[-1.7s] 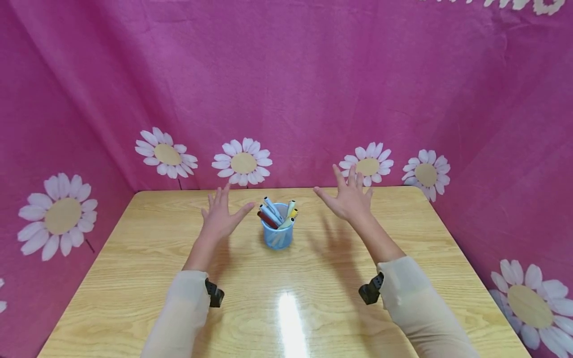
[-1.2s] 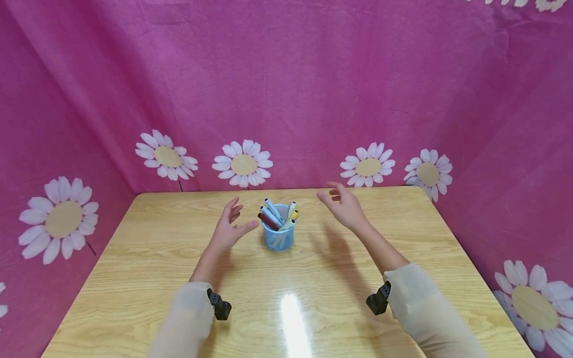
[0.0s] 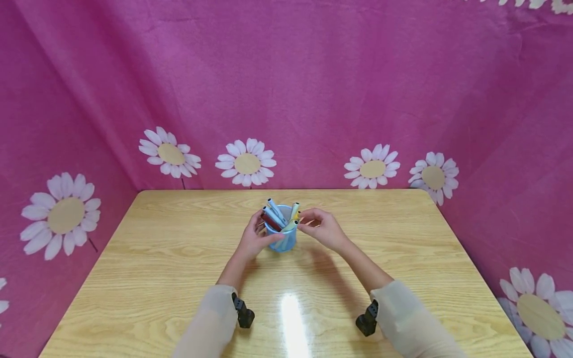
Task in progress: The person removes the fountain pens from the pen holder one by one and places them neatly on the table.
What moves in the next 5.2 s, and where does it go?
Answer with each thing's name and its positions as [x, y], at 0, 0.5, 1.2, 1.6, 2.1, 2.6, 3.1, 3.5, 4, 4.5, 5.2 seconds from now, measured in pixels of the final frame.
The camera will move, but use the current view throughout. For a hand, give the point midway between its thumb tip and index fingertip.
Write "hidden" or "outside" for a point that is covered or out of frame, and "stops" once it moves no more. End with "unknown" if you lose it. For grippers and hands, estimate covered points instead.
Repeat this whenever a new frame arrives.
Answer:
pale green fountain pen: [287, 229] [287, 229] [287, 229] [288, 226] [297, 215] [311, 202] [324, 204] [325, 211] [321, 224] [317, 235] [314, 241]
right hand: [301, 220] [297, 222] [292, 224] [295, 217] [306, 200] [323, 183] [331, 182] [330, 190] [324, 202] [317, 212] [311, 219]

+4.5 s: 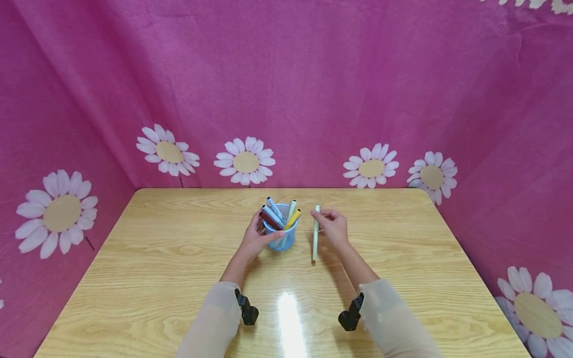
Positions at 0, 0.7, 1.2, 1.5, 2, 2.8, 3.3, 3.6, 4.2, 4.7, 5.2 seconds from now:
pale green fountain pen: [316, 234] [312, 241] [311, 245] stops
right hand: [316, 211] [310, 218] [309, 223] [307, 225] [305, 226] [305, 228] [308, 225] [308, 221] [307, 211] [305, 211] [299, 213]

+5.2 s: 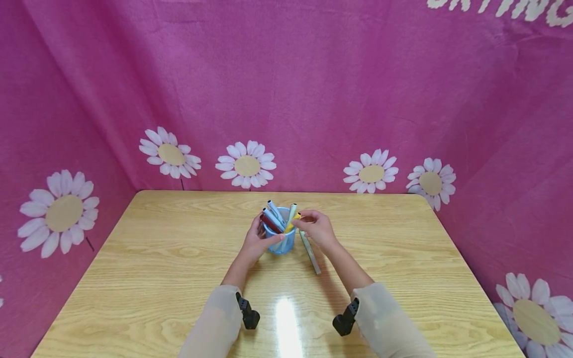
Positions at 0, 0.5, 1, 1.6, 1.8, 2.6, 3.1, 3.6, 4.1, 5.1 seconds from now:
yellow fountain pen: [289, 228] [289, 227] [292, 224] [297, 213] [302, 207] [311, 200] [320, 206] [325, 214] [328, 223] [328, 239]
right hand: [299, 216] [296, 219] [299, 214] [306, 199] [309, 193] [318, 182] [324, 185] [327, 192] [329, 200] [325, 216]

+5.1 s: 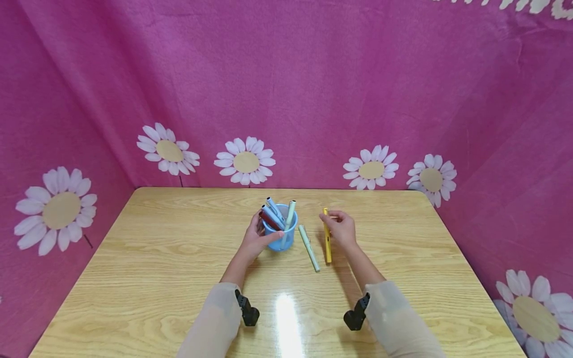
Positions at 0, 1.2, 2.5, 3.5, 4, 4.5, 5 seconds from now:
yellow fountain pen: [328, 236] [320, 244] [317, 247] stops
right hand: [325, 213] [318, 221] [312, 225] [311, 224] [310, 225] [311, 224] [313, 219]

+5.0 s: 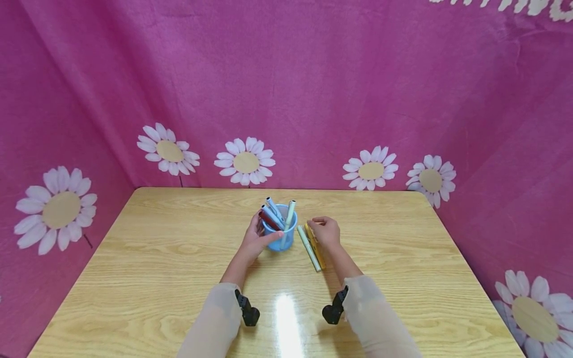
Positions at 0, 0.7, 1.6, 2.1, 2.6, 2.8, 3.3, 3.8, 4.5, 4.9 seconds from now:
pale green fountain pen: [288, 220] [288, 220] [288, 220] [288, 220] [290, 217] [292, 213] [294, 210] [296, 207] [302, 202] [308, 199]
right hand: [312, 219] [306, 204] [294, 206] [292, 208] [293, 203] [295, 200] [300, 195] [303, 191] [310, 183] [316, 179]

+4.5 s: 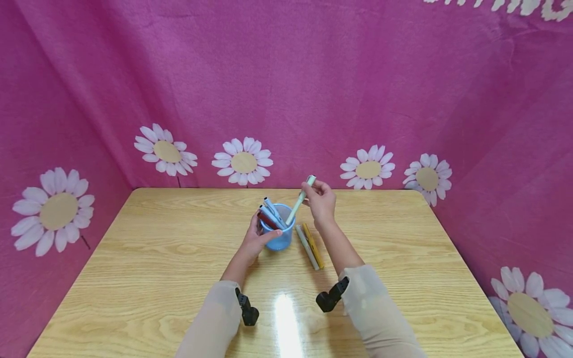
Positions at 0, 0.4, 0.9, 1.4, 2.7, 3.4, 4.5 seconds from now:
pale green fountain pen: [300, 201] [305, 198] [313, 200] [319, 209] [329, 230] [329, 236] [321, 241]
right hand: [308, 182] [313, 178] [319, 179] [323, 187] [329, 208] [327, 214] [318, 222]

